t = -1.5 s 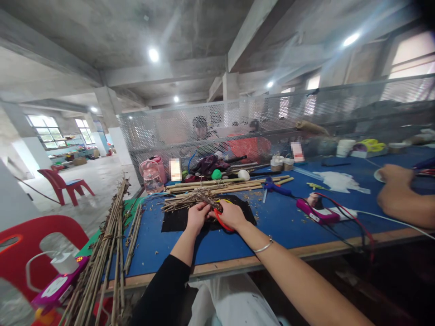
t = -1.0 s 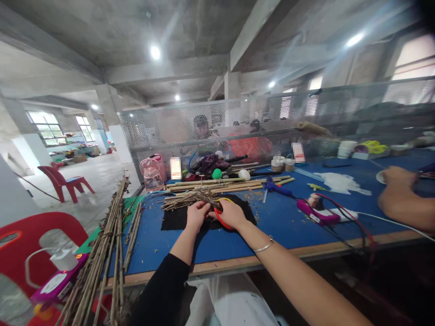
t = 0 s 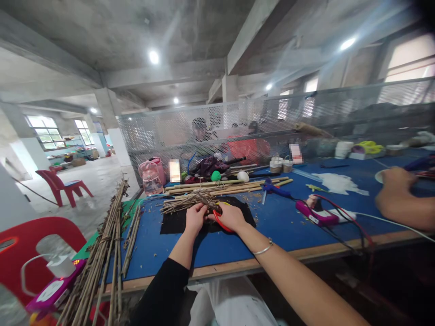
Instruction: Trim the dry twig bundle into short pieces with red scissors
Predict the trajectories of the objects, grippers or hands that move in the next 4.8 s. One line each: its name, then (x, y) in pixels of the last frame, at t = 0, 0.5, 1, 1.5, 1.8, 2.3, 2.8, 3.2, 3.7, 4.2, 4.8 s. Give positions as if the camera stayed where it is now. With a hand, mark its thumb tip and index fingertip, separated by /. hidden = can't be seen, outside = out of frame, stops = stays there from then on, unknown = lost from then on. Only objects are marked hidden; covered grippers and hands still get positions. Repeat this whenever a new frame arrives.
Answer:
red and yellow scissors: (217, 214) (217, 214) (217, 214) (216, 214) (217, 215) (217, 215) (218, 215) (217, 213) (218, 214) (223, 205) (220, 208)
left hand: (208, 206)/(210, 205) (209, 207)/(211, 207) (210, 207)/(211, 208) (209, 208)/(211, 210) (208, 208)/(209, 206) (207, 208)/(209, 207) (206, 207)/(205, 206) (208, 207)/(209, 208) (206, 205)/(207, 205) (201, 202)/(201, 202) (204, 201)/(204, 201)
right hand: (209, 215)/(218, 211) (209, 214)/(218, 210) (209, 216)/(219, 214) (209, 216)/(217, 210) (209, 216)/(218, 211) (210, 218)/(219, 214) (211, 216)/(221, 214) (210, 216)/(218, 209) (211, 215)/(220, 213) (215, 194)/(219, 212) (212, 208)/(220, 205)

